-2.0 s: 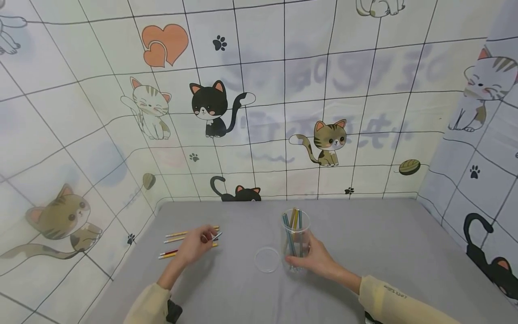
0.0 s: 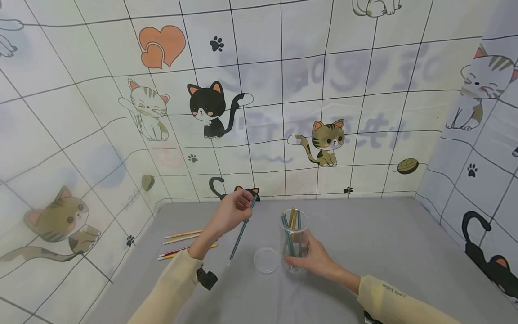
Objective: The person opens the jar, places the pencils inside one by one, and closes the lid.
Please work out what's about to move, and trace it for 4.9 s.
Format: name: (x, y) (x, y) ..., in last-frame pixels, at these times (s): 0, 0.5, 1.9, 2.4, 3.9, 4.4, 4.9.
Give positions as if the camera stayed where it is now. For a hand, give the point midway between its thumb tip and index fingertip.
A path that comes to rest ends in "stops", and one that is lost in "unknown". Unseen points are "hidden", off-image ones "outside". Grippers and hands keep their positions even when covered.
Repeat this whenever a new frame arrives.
teal pencil: (243, 229) (259, 216) (285, 210) hidden hidden hidden hidden
left hand: (254, 207) (266, 189) (281, 182) (281, 203) (231, 234) (218, 240) (213, 243)

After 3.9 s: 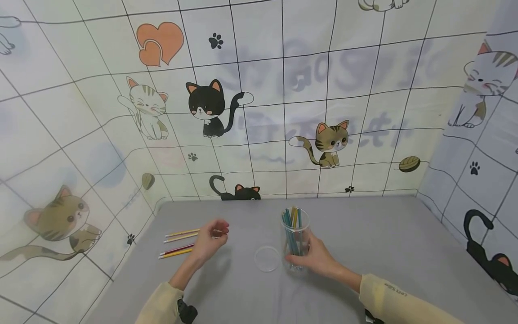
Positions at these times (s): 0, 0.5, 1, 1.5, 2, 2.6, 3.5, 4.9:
yellow pencil: (186, 252) (186, 252) (186, 252) (186, 252) (186, 252) (187, 257) (214, 239) (261, 201)
left hand: (231, 232) (218, 238) (213, 241) (212, 246) (212, 248) (216, 248) (237, 219) (270, 174)

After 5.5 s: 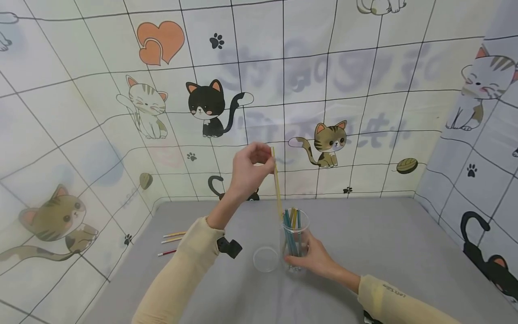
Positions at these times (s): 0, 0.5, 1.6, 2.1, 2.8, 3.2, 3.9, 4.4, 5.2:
yellow pencil: (278, 187) (287, 194) (290, 228) (295, 240) stops
left hand: (276, 156) (287, 163) (296, 195) (286, 196) (248, 216) (227, 228) (212, 238) stops

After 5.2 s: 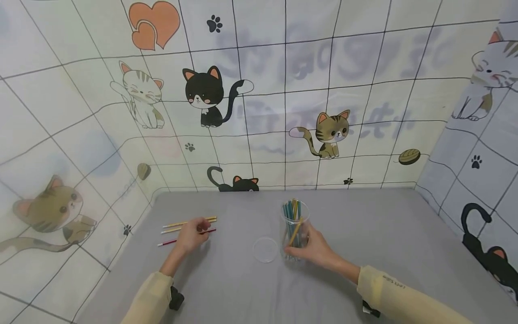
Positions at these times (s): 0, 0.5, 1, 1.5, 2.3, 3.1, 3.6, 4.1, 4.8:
red pencil: (187, 238) (187, 238) (187, 238) (188, 241) (198, 235) (261, 202) (287, 185) (299, 185) (297, 215)
left hand: (211, 232) (212, 232) (211, 234) (212, 233) (221, 219) (277, 179) (301, 159) (311, 158) (309, 192)

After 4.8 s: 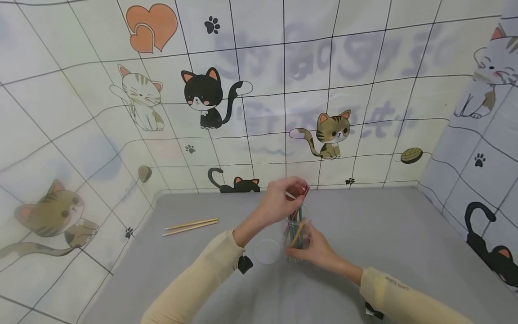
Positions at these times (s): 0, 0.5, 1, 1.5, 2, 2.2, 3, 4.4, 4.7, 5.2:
red pencil: (298, 216) (294, 236) stops
left hand: (309, 193) (288, 194) (259, 205) (243, 213) (224, 223) (217, 226) (211, 224) (216, 228) (215, 225) (220, 214)

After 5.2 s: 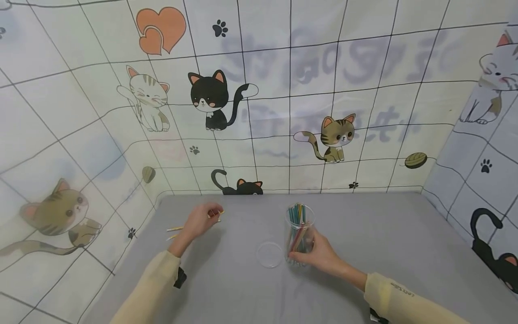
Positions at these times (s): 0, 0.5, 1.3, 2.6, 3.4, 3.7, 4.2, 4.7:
yellow pencil: (196, 227) (220, 209) (254, 202) (309, 195) (295, 230) hidden hidden hidden
left hand: (223, 215) (244, 201) (277, 185) (324, 175) (297, 207) (274, 204) (249, 207) (241, 208)

